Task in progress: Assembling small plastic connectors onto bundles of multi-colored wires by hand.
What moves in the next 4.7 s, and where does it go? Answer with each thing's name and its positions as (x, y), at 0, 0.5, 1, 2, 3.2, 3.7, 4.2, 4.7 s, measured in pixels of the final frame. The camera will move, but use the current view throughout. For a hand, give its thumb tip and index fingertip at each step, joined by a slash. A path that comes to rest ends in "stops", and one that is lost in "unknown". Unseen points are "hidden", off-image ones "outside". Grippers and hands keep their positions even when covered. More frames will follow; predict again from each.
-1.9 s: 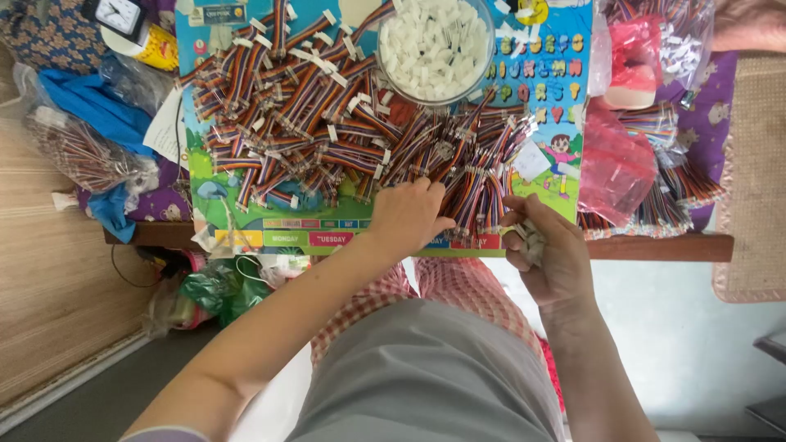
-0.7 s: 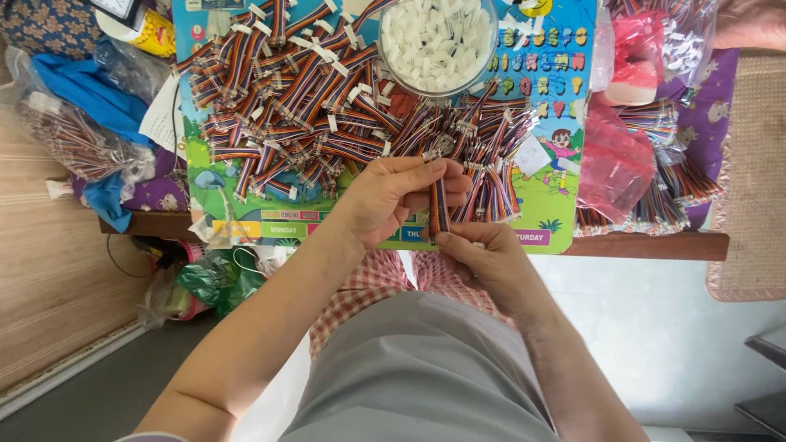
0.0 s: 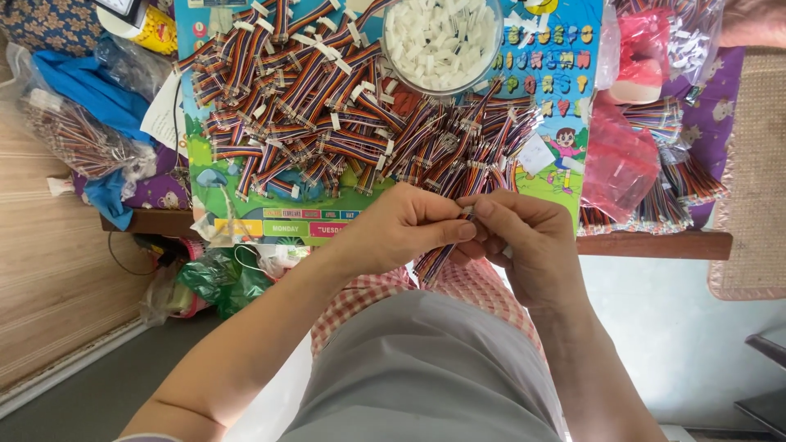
multi-colored ribbon wire: (441, 249) (446, 209) (444, 238) (421, 247) (426, 240) (429, 236) (433, 225) (429, 223)
small white plastic connector: hidden hidden (465, 224) (464, 241) (465, 239) (470, 236) (472, 221) (465, 222)
left hand: (479, 225)/(478, 240) (459, 205)/(463, 219) (461, 240)/(463, 255) (442, 252)/(449, 261) (445, 245)/(453, 255) (448, 240)/(458, 248) (460, 231)/(464, 252) (449, 227)/(447, 250)
right hand: (474, 204)/(457, 202) (506, 204)/(473, 187) (469, 229)/(463, 211) (469, 253)/(462, 227) (467, 250)/(468, 231) (475, 245)/(469, 226) (469, 228)/(471, 218) (459, 231)/(462, 219)

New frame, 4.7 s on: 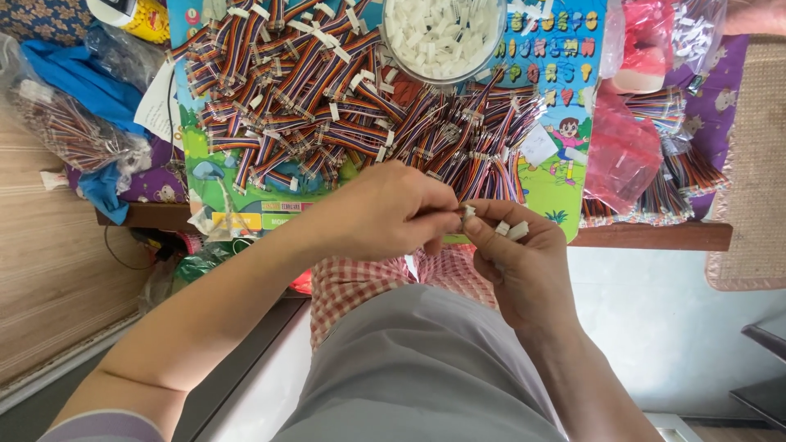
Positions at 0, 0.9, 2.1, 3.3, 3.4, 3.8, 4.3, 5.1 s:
multi-colored ribbon wire: hidden hidden hidden (472, 191) (472, 190) (454, 190) (438, 249) (451, 212)
handful of white plastic connectors: (511, 231) (502, 237) (499, 244) (488, 259) (486, 256) hidden hidden (520, 234)
left hand: (453, 219)/(450, 242) (444, 216)/(444, 219) (442, 206)/(446, 203) (464, 198)/(453, 206) (467, 196)/(458, 203) (472, 186)/(480, 194) (479, 229)/(485, 238) (463, 208)/(472, 217)
right hand: (462, 223)/(465, 211) (457, 222)/(462, 211) (463, 222)/(462, 212) (468, 221)/(465, 226) (468, 218)/(464, 223) (455, 228)/(456, 229) (459, 201)/(461, 196) (512, 207)/(489, 187)

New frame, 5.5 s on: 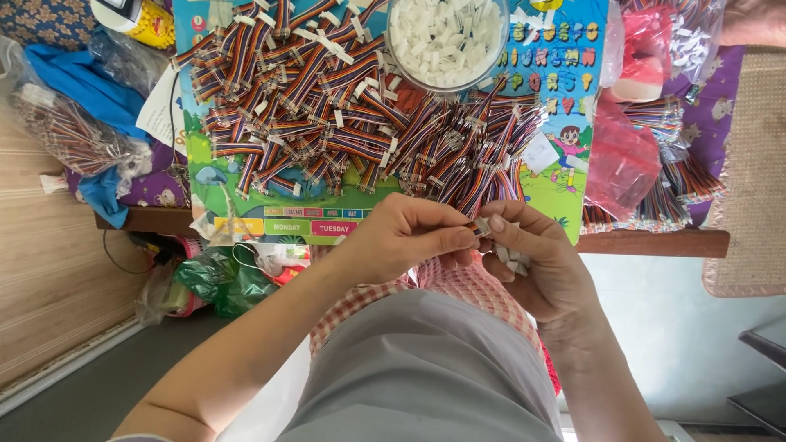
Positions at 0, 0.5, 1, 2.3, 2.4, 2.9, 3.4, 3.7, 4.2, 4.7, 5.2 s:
multi-colored ribbon wire: (450, 230) (441, 238) (438, 245) (426, 252) (426, 249) (426, 239) (430, 231) (429, 225) (428, 220) (431, 214) (445, 210)
handful of white plastic connectors: (511, 254) (512, 258) (504, 257) (509, 269) (507, 263) (498, 248) (500, 244) (494, 242) (494, 237) (494, 229) (499, 231)
small white plastic connector: (483, 226) (476, 235) (474, 244) (467, 253) (466, 250) (460, 242) (463, 234) (461, 226) (459, 223) (461, 216) (466, 210)
left hand: (471, 237)/(480, 248) (464, 248)/(469, 259) (460, 255)/(467, 265) (445, 264)/(448, 270) (446, 260)/(447, 269) (440, 251)/(447, 259) (447, 243)/(454, 252) (449, 236)/(449, 255) (442, 231)/(447, 250) (446, 213)/(439, 242) (449, 214)/(450, 201)
right hand: (492, 226)/(482, 212) (476, 241)/(472, 228) (473, 249)/(465, 233) (470, 261)/(463, 242) (471, 260)/(468, 243) (461, 251)/(461, 237) (462, 244)/(464, 231) (456, 237)/(460, 227) (458, 234)/(461, 226) (455, 225)/(457, 218) (468, 219)/(466, 212)

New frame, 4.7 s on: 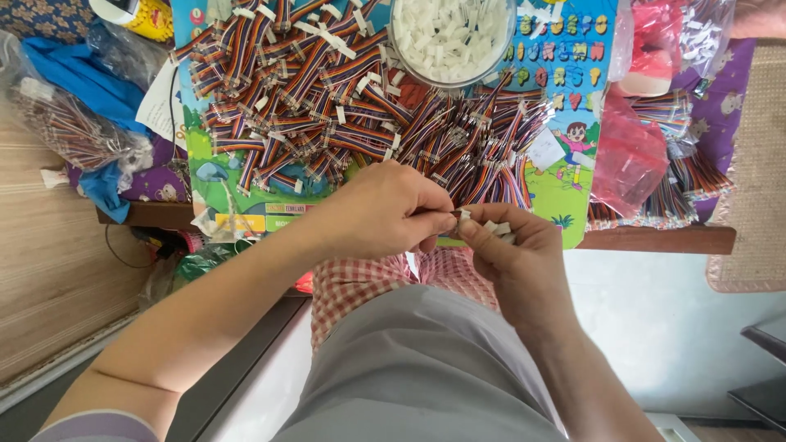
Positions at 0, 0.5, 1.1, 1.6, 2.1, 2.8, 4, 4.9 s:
multi-colored ribbon wire: hidden hidden hidden (489, 87) (483, 143) (453, 168) (448, 217) (436, 233)
handful of white plastic connectors: (497, 230) (503, 231) (499, 234) (495, 236) (505, 203) (496, 232) (515, 238) (530, 253)
left hand: (449, 213)/(442, 243) (453, 214)/(453, 201) (389, 132)/(384, 119) (487, 99)/(471, 105) (481, 189)/(499, 172) (474, 199)/(482, 197) (467, 223)/(480, 228) (462, 239)/(468, 245)
right hand: (458, 225)/(460, 217) (471, 219)/(469, 212) (474, 191)/(459, 206) (487, 191)/(468, 190) (466, 190)/(462, 194) (460, 230)/(455, 239) (492, 210)/(479, 194) (489, 242)/(481, 221)

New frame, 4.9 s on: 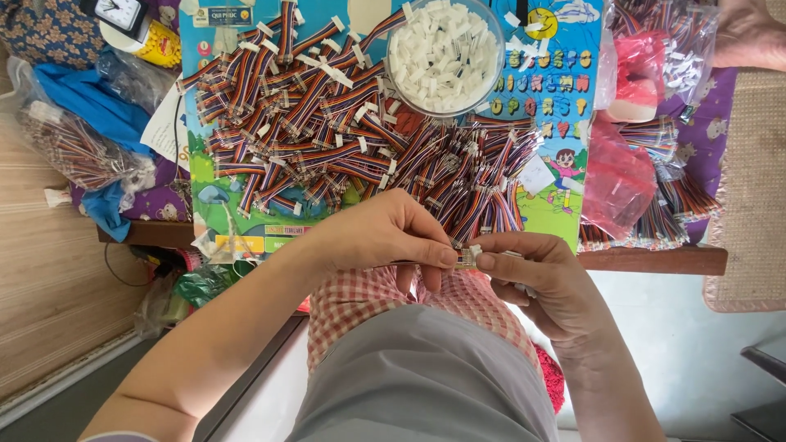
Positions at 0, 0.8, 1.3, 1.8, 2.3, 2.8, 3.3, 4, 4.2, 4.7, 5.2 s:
multi-colored ribbon wire: (427, 259) (423, 257) (422, 259) (419, 257) (424, 252) (426, 250) (428, 249) (426, 246) (429, 243) stops
handful of white plastic connectors: (519, 277) (509, 264) (508, 266) (510, 261) (510, 258) (509, 254) (508, 254) (506, 256) (509, 251) (508, 252) (506, 256)
left hand: (453, 265)/(458, 270) (451, 263)/(459, 269) (447, 267)/(457, 274) (449, 266)/(458, 273) (451, 258)/(461, 263) (446, 255)/(458, 261) (446, 255)/(455, 262) (448, 251)/(455, 257) (446, 244)/(455, 252) (453, 247)/(457, 256) (452, 246)/(456, 257)
right hand: (480, 267)/(473, 245) (474, 267)/(469, 248) (473, 264)/(467, 245) (476, 266)/(473, 247) (473, 261)/(470, 243) (472, 258)/(470, 241) (469, 258)/(469, 244) (470, 254)/(468, 242) (468, 253)/(470, 241) (471, 254)/(473, 244) (463, 248)/(468, 238)

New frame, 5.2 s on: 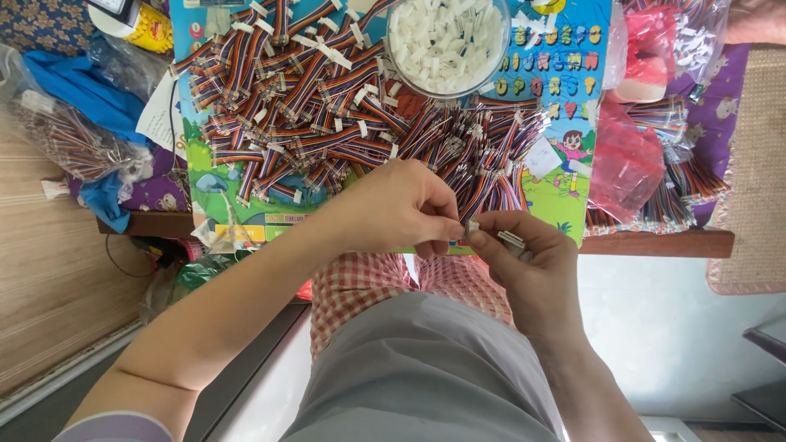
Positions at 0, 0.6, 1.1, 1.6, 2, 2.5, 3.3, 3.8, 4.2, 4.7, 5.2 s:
multi-colored ribbon wire: (436, 227) (447, 210) (436, 215) hidden hidden hidden hidden hidden hidden hidden hidden
multi-colored ribbon wire: hidden hidden hidden hidden (459, 194) (460, 198) (454, 274) (445, 246) (441, 257) (428, 275) (411, 279)
handful of white plastic connectors: (512, 243) (509, 228) (493, 234) (553, 242) hidden hidden (522, 276) (506, 260) (508, 277) (512, 275) (516, 273)
small white plastic connector: (472, 228) (480, 210) (463, 216) hidden hidden hidden hidden hidden hidden hidden hidden
small white plastic connector: hidden hidden hidden hidden hidden hidden hidden (493, 234) (471, 245) (457, 267) (468, 266)
left hand: (458, 233)/(462, 245) (469, 205)/(458, 234) (452, 212)/(436, 240) (451, 211)/(428, 220) (469, 209)/(443, 222) (477, 214)/(483, 216) (490, 266)/(489, 287) (468, 247)/(475, 256) (463, 265)/(469, 274) (451, 291)/(459, 297) (448, 287)/(447, 295)
right hand: (468, 235)/(473, 224) (474, 218)/(477, 211) (456, 228)/(459, 221) (551, 197)/(534, 187) (445, 231)/(447, 222) (455, 246)/(443, 244) (491, 226)/(476, 224) (501, 243)/(477, 212) (478, 256)/(469, 233) (458, 281)/(442, 267) (474, 278)/(466, 256)

